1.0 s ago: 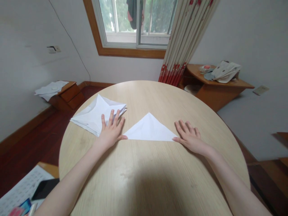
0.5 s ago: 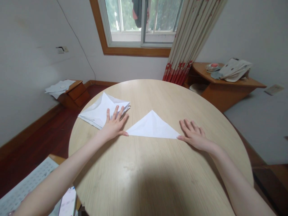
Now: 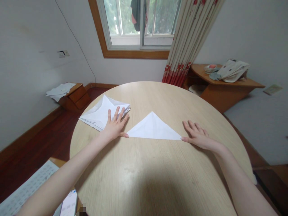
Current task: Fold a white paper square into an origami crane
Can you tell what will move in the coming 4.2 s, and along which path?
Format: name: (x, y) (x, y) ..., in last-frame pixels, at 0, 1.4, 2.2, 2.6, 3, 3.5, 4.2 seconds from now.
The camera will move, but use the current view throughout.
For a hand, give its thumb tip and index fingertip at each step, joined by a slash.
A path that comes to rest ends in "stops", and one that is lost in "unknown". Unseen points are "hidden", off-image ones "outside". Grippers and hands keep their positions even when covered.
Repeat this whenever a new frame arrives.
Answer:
white paper square: (153, 128) (154, 136) (154, 138) (154, 135) (154, 131) stops
left hand: (128, 137)/(128, 115) (141, 136)/(150, 129) (142, 155)/(152, 146) (143, 142)/(150, 141) (140, 130)/(139, 137) (139, 129)/(137, 136) (139, 129)/(138, 134)
right hand: (181, 136)/(184, 122) (172, 146)/(157, 143) (163, 148)/(156, 137) (181, 141)/(160, 138) (182, 133)/(166, 134) (169, 132)/(168, 134) (168, 132)/(169, 136)

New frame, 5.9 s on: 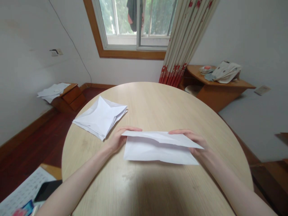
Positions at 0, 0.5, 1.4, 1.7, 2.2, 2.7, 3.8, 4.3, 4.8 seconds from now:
white paper square: (158, 146) (157, 156) (152, 150) (150, 143) (150, 134) (151, 135) (153, 136) (150, 131) (155, 131)
left hand: (131, 132)/(139, 133) (143, 145)/(144, 137) (147, 150)/(150, 143) (141, 142)/(150, 136) (145, 135)/(149, 127) (144, 135)/(142, 125) (153, 148)/(150, 131) (145, 137)/(146, 135) (140, 129)/(143, 128)
right hand: (179, 136)/(171, 136) (165, 142)/(161, 138) (159, 145)/(151, 140) (156, 141)/(149, 135) (156, 133)/(148, 127) (160, 131)/(157, 125) (159, 133)/(159, 127) (165, 133)/(159, 123) (158, 149)/(145, 138)

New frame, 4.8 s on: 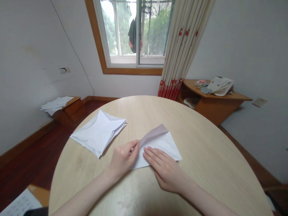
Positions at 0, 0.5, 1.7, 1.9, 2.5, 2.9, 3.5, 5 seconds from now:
white paper square: (154, 147) (154, 143) (151, 149) (150, 149) (151, 147) (152, 144) (151, 141) (149, 145)
left hand: (137, 145)/(141, 143) (132, 136)/(131, 132) (149, 187)/(153, 154) (144, 181)/(153, 157) (139, 158)/(147, 155) (141, 147)/(135, 157) (138, 142)/(135, 146) (147, 153)/(143, 146)
right hand: (158, 168)/(143, 155) (168, 154)/(152, 152) (158, 164)/(152, 149) (159, 162)/(151, 149) (163, 161)/(153, 149) (180, 142)/(160, 149) (164, 146)/(164, 145) (153, 154)/(155, 156)

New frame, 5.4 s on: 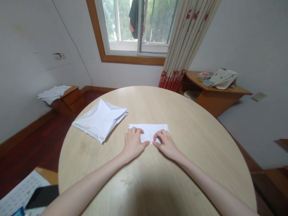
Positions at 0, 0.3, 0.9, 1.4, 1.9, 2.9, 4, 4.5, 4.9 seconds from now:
white paper square: (149, 133) (149, 134) (150, 134) (150, 134) (150, 134) (151, 130) (158, 129) stops
left hand: (148, 141)/(143, 134) (141, 140)/(140, 135) (135, 142)/(137, 131) (134, 143)/(133, 129) (132, 142)/(135, 126) (134, 131)/(137, 115) (145, 148)/(145, 142) (144, 147)/(145, 140) (145, 145)/(144, 140)
right hand: (154, 142)/(154, 142) (159, 141)/(157, 140) (167, 141)/(169, 139) (169, 143)/(171, 140) (168, 134)/(171, 135) (167, 131)/(168, 132) (155, 155)/(151, 137) (156, 159)/(151, 137) (158, 154)/(153, 140)

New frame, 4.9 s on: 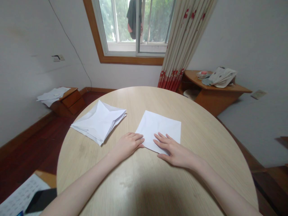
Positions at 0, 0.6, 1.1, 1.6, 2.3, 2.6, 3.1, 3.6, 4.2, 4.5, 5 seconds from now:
left hand: (144, 146)/(144, 141) (140, 141)/(143, 142) (142, 141)/(141, 142) (145, 146)/(143, 148) (141, 146)/(139, 145) (141, 147)/(139, 145) (136, 147)/(138, 145) (142, 152)/(145, 151) (138, 154)/(149, 150) (137, 153)/(145, 153) (136, 153)/(144, 155)
right hand: (158, 156)/(152, 141) (174, 152)/(164, 148) (171, 132)/(177, 140) (155, 144)/(150, 142) (152, 141)/(154, 143) (152, 141)/(154, 143) (153, 141)/(155, 143) (152, 141)/(153, 141) (151, 145)/(153, 147) (152, 143)/(155, 145) (162, 138)/(162, 137)

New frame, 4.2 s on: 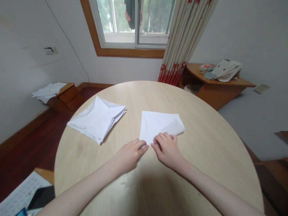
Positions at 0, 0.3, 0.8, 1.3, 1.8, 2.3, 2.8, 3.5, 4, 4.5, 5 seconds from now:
white paper square: (159, 126) (158, 125) (157, 126) (158, 126) (156, 126) (156, 126) (154, 125) (151, 127) (148, 127) (148, 126) (146, 130)
left hand: (139, 152)/(150, 148) (138, 152)/(147, 151) (137, 151)/(145, 153) (135, 155)/(140, 160) (137, 155)/(140, 157) (143, 155)/(148, 155) (144, 149)/(149, 148) (142, 147)/(151, 141) (143, 149)/(150, 143) (144, 145)/(146, 139) (139, 148)/(149, 144)
right hand: (153, 142)/(155, 145) (153, 140)/(156, 142) (164, 136)/(164, 135) (166, 138)/(162, 135) (165, 136)/(160, 127) (162, 133)/(172, 115) (168, 131)/(167, 121) (174, 140)/(161, 138) (166, 144)/(154, 138) (159, 144)/(154, 140) (162, 144)/(155, 143)

